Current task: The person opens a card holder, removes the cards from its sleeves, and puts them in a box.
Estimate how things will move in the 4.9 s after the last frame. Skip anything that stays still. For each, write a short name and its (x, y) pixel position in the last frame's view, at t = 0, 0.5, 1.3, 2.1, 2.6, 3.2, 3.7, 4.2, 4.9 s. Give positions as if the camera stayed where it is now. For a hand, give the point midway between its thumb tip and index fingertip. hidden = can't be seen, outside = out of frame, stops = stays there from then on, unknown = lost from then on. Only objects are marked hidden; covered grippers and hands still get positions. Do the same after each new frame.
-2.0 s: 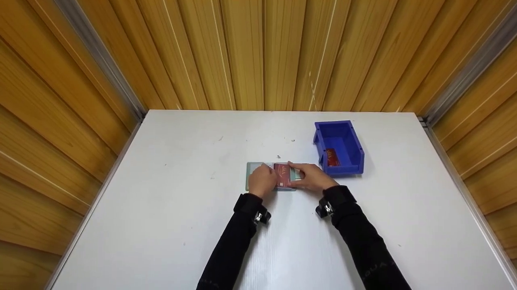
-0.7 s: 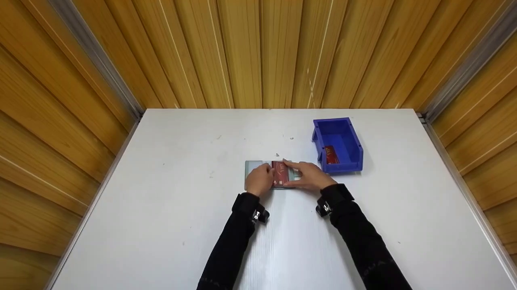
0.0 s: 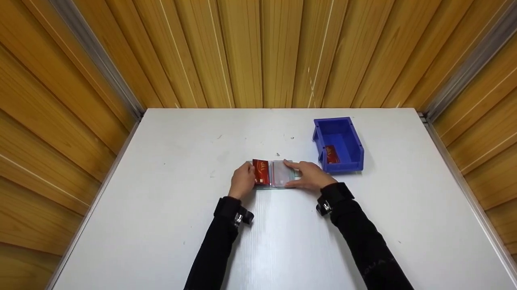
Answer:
red VIP card: (261, 172) (264, 159) (271, 162) (335, 135) (333, 150) (332, 150) (332, 151) stops
left hand: (260, 172) (261, 161) (268, 164) (266, 177) (265, 176) (265, 174) (265, 177) stops
right hand: (289, 176) (289, 175) (283, 158) (344, 133) (341, 148) (337, 152) (339, 149) (298, 147) (285, 177)

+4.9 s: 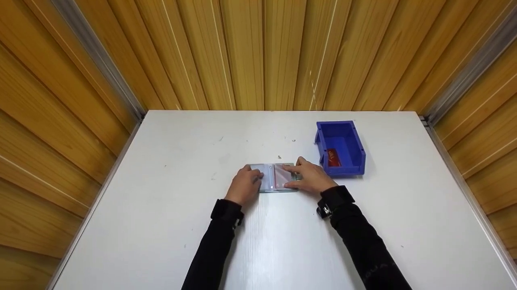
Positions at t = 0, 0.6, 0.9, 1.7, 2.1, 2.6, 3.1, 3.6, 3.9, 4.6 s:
left hand: (266, 182) (264, 174) (261, 166) (261, 177) (274, 179) (278, 178) (277, 182) (280, 181) (279, 180) (269, 179)
right hand: (287, 180) (290, 176) (274, 184) (292, 179) stops

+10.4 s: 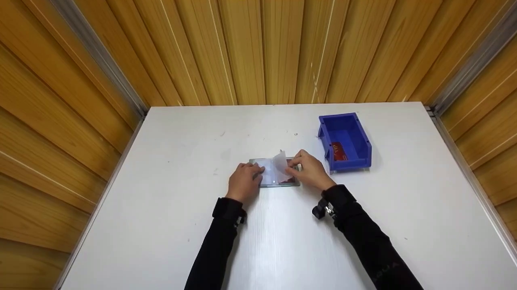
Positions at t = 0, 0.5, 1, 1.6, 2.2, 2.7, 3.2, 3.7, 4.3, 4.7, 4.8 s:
left hand: (266, 174) (263, 170) (262, 173) (278, 172) (279, 173) (283, 169) (282, 170) (281, 165) (281, 168) (282, 172) (281, 173)
right hand: (290, 173) (274, 180) (294, 172) stops

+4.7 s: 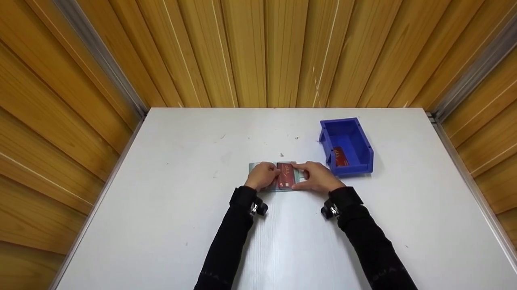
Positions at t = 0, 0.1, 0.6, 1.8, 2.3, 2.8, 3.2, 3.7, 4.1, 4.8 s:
red VIP card: (285, 176) (285, 176) (284, 176) (264, 159) (272, 162) (279, 165) (318, 143) (345, 143) (347, 143) (339, 151)
left hand: (282, 176) (282, 177) (280, 176) (261, 162) (269, 165) (275, 169) (265, 173) stops
right hand: (296, 178) (296, 178) (296, 179) (295, 179) (289, 159) (289, 162) (329, 143) (357, 142) (360, 142) (347, 152)

